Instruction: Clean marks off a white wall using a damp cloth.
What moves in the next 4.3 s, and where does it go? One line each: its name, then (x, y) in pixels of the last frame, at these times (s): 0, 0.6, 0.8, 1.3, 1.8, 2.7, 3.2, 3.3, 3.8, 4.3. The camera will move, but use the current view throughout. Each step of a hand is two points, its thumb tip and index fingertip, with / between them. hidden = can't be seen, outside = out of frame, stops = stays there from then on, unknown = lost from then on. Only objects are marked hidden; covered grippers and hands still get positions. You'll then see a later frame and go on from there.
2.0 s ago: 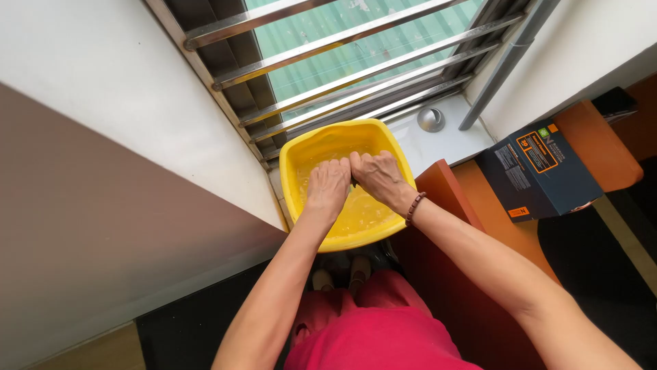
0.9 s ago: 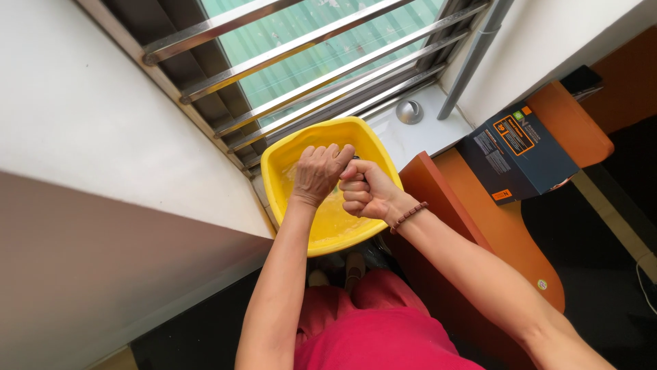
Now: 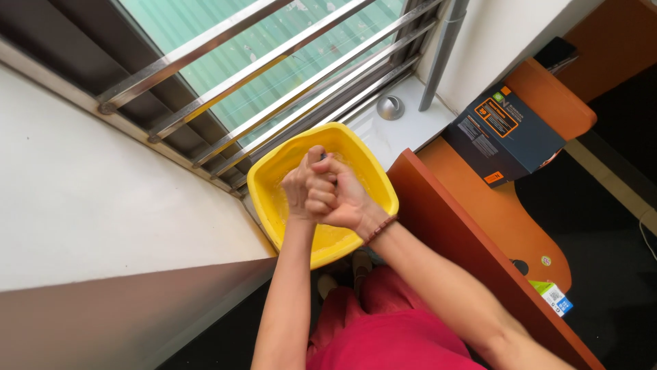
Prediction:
grey and navy striped cloth: (323, 157) (313, 171) (319, 173) (387, 194) outside outside outside outside outside outside
left hand: (329, 158)/(322, 153) (323, 179)/(318, 172) (318, 185)/(311, 180) (386, 212)/(378, 199) outside outside outside outside outside outside
right hand: (315, 164)/(338, 179) (356, 145)/(350, 153) (343, 169)/(341, 166) (411, 197)/(395, 180) outside outside outside outside outside outside

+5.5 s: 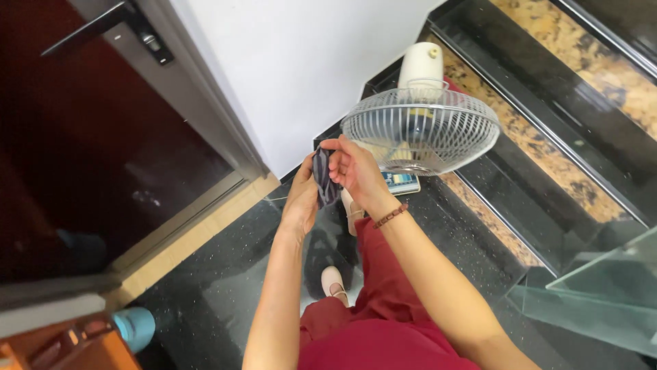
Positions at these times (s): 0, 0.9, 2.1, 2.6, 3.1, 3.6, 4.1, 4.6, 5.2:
grey and navy striped cloth: (325, 177) (354, 154) (536, 252) outside outside outside outside outside hidden
left hand: (326, 166)/(327, 150) (355, 139)/(360, 127) (511, 254)/(522, 255) outside outside outside outside outside unknown
right hand: (345, 137)/(324, 146) (380, 118)/(361, 121) (549, 269)/(540, 269) outside outside outside outside outside unknown

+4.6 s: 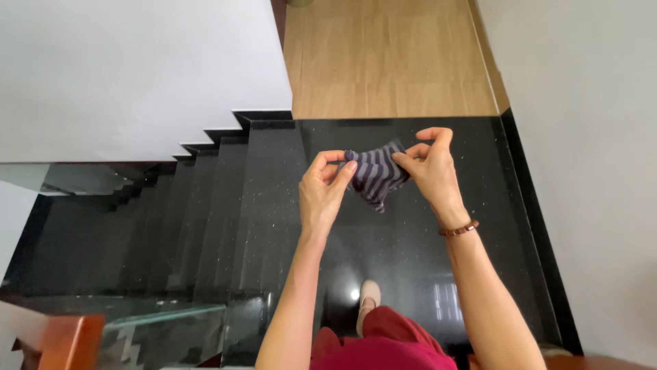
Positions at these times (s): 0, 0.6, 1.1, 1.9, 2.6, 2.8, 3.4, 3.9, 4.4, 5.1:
grey and navy striped cloth: (376, 174) (390, 26) outside outside outside outside outside outside outside outside
left hand: (354, 164)/(349, 159) (393, 25)/outside outside outside outside outside outside outside outside outside
right hand: (396, 153)/(419, 138) (394, 12)/(401, 7) outside outside outside outside outside outside outside outside

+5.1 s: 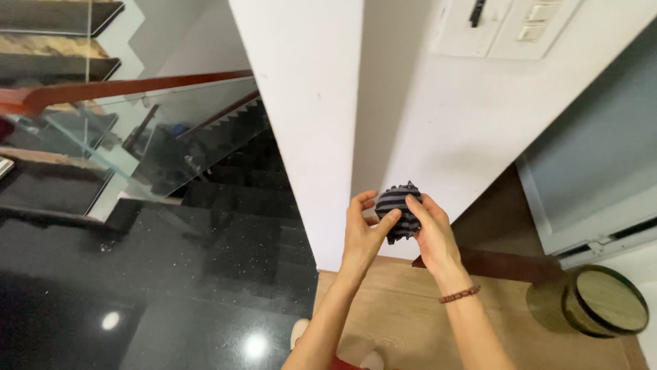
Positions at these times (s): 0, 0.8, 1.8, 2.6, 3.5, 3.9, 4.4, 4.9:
grey and navy striped cloth: (398, 212) (368, 215) outside outside (474, 88) (554, 72) (609, 43) (548, 98)
left hand: (396, 212)/(373, 193) (359, 212)/(356, 195) (373, 149)/(361, 122) (360, 153)/(356, 131) (357, 154)/(352, 135) (351, 155)/(347, 135) stops
right hand: (412, 198)/(403, 193) (380, 202)/(365, 201) outside (473, 5)/outside (473, 111)/(481, 77) (542, 84)/(570, 67) (603, 55)/(638, 22) (547, 118)/(555, 88)

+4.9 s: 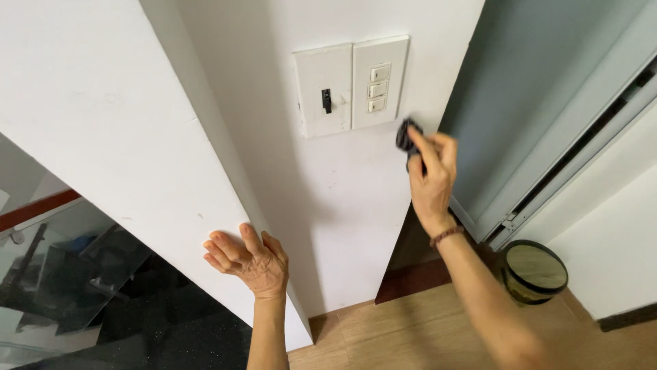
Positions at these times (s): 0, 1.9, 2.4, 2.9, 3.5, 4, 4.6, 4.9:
grey and navy striped cloth: (410, 140) hidden (410, 160) (405, 175) (382, 165) (416, 85) (370, 139) (330, 215)
left hand: (256, 236)/(241, 227) (300, 244)/(293, 218) (315, 199)/(289, 157) (325, 202)/(290, 165) (323, 199)/(294, 159) (320, 200)/(292, 160) (293, 197)/(298, 154) (277, 189)/(303, 153)

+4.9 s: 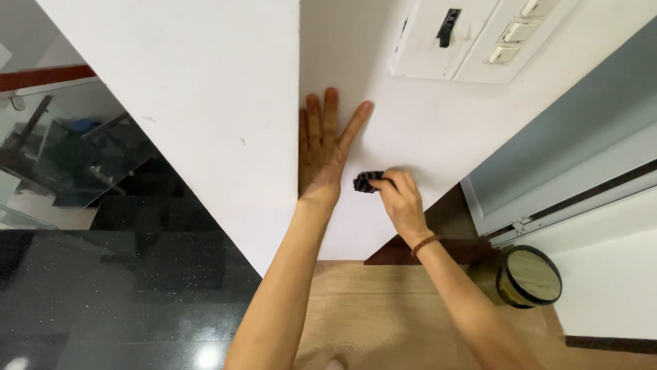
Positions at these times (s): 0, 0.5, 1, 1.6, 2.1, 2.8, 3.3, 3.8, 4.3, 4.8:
grey and navy striped cloth: (369, 182) (361, 194) (456, 149) (451, 148) (385, 92) (345, 84) (310, 77) (306, 160) (294, 49) (292, 131)
left hand: (320, 139)/(365, 106) (316, 140)/(366, 110) (308, 157)/(354, 118) (308, 160)/(355, 119) (323, 170)/(359, 114) (291, 185)/(266, 155) (285, 184)/(271, 157) (284, 185)/(274, 160) (279, 186)/(272, 160) (277, 192)/(267, 170)
right hand: (383, 182)/(377, 176) (374, 196)/(368, 191) (457, 159)/(455, 157) (446, 161)/(447, 156) (387, 119)/(386, 103) unknown

